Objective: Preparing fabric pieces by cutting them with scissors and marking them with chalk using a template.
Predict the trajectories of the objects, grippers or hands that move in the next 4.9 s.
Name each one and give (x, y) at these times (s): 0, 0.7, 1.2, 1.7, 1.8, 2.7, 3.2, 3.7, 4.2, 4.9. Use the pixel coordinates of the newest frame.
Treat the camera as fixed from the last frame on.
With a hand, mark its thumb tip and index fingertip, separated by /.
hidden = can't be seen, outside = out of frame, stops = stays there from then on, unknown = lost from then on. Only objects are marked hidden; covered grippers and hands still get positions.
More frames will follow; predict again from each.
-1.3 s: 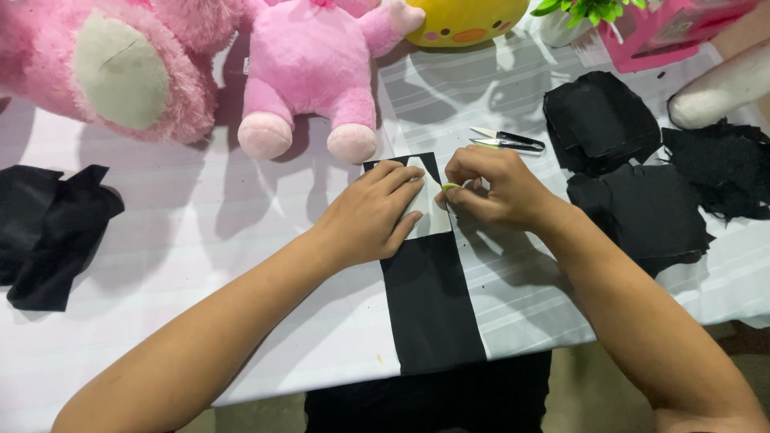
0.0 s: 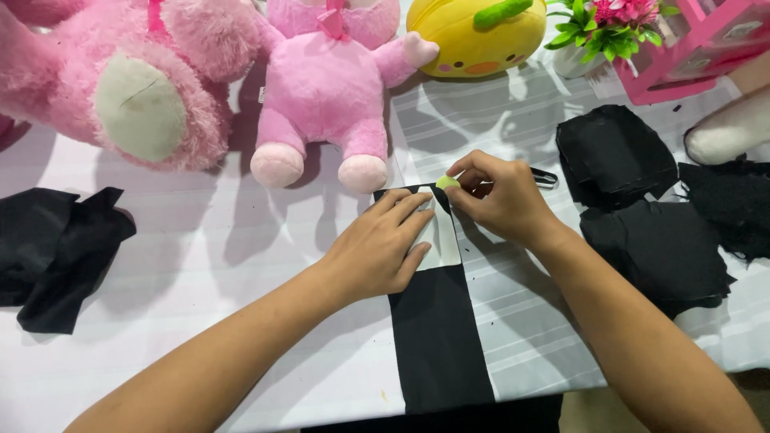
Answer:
yellow-green tailor's chalk: (446, 183) (440, 185) (441, 192) (442, 192) (439, 185) (442, 194) (448, 191) (444, 197) (450, 204) (452, 206)
right hand: (451, 191)/(452, 176) (446, 191)/(445, 181) (445, 197)/(445, 187) (444, 195)/(444, 187) (443, 189)/(442, 181) (444, 194)/(444, 189) (453, 192)/(452, 186) (449, 201)/(447, 192) (454, 206)/(453, 199) (457, 207)/(454, 201)

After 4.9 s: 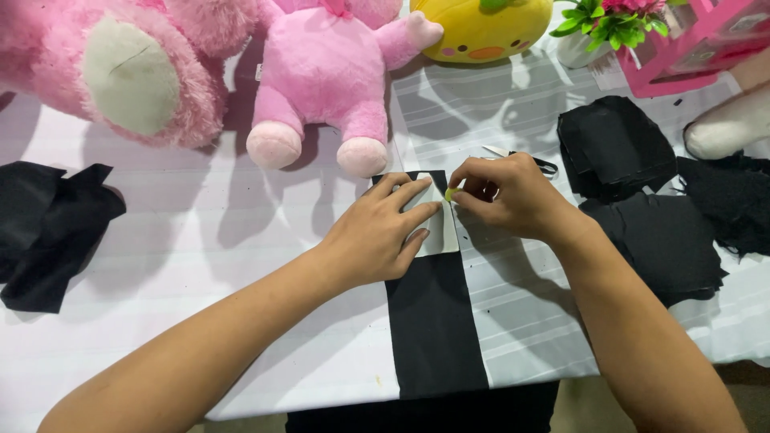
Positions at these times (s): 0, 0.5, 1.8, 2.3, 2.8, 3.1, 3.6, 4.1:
yellow-green tailor's chalk: (451, 194) (451, 187) (439, 173) (435, 164) (427, 161) stops
left hand: (422, 230)/(438, 207) (421, 231)/(427, 209) (419, 232)/(423, 214) (416, 233)/(423, 214) (416, 234)/(426, 211) stops
right hand: (456, 195)/(453, 188) (454, 184)/(456, 181) (446, 175)/(448, 169) (443, 167)/(445, 161) (435, 158)/(429, 156) (437, 162)/(425, 158) (434, 160)/(425, 163) (438, 162)/(428, 164)

